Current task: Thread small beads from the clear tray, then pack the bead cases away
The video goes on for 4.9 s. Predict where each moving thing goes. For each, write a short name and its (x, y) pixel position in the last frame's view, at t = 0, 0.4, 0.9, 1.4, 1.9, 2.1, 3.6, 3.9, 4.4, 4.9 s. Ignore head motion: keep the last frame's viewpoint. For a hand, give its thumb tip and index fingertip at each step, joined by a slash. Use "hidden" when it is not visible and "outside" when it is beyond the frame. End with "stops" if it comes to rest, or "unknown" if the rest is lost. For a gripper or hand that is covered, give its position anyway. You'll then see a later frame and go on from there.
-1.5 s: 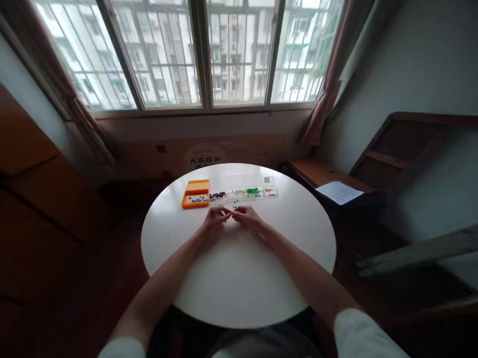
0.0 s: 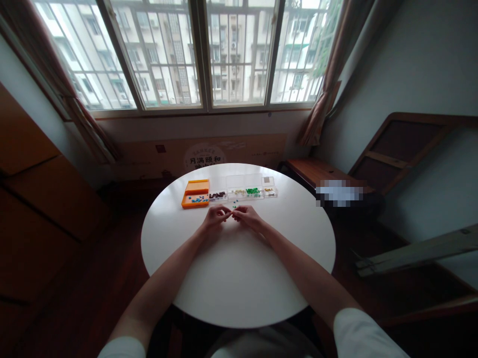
small pale bead: hidden hidden hidden hidden hidden hidden (243, 209) (243, 209) (241, 203) (233, 211)
right hand: (233, 213)/(233, 215) (233, 212)/(232, 216) (233, 213)/(232, 215) (233, 213)/(232, 216) (233, 213)/(232, 216) (233, 213)/(232, 216) (245, 203)/(244, 202) (244, 208)/(246, 209) (240, 204)/(241, 204) (234, 211)/(233, 211)

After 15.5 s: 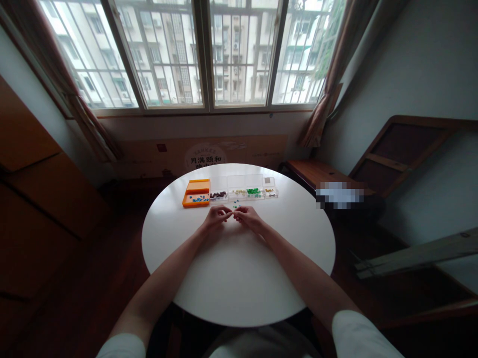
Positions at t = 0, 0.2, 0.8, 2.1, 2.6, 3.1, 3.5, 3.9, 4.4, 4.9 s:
small pale bead: (233, 213) (233, 213) (233, 213) (233, 213) (246, 194) hidden hidden hidden hidden hidden
small white bead: hidden hidden hidden hidden hidden hidden hidden (238, 199) (234, 209) (234, 210)
right hand: (234, 213)/(233, 215) (234, 213)/(234, 215) (233, 213)/(233, 216) (233, 213)/(233, 215) (245, 192)/(246, 193) (242, 199)/(239, 197) unknown

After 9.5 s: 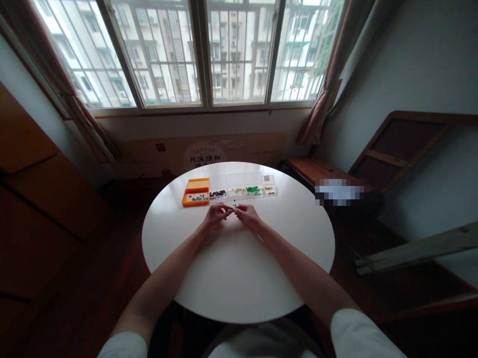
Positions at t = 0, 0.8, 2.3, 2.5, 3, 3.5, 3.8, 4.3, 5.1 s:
left hand: (232, 212)/(233, 210) (232, 213)/(232, 212) (216, 201)/(216, 199) (224, 208)/(225, 207) (227, 212)/(229, 212) (229, 213)/(230, 212) stops
right hand: (234, 209)/(233, 212) (242, 201)/(243, 204) (243, 205)/(240, 202) (244, 208)/(242, 201) (238, 212)/(237, 211) (233, 210)/(234, 210) stops

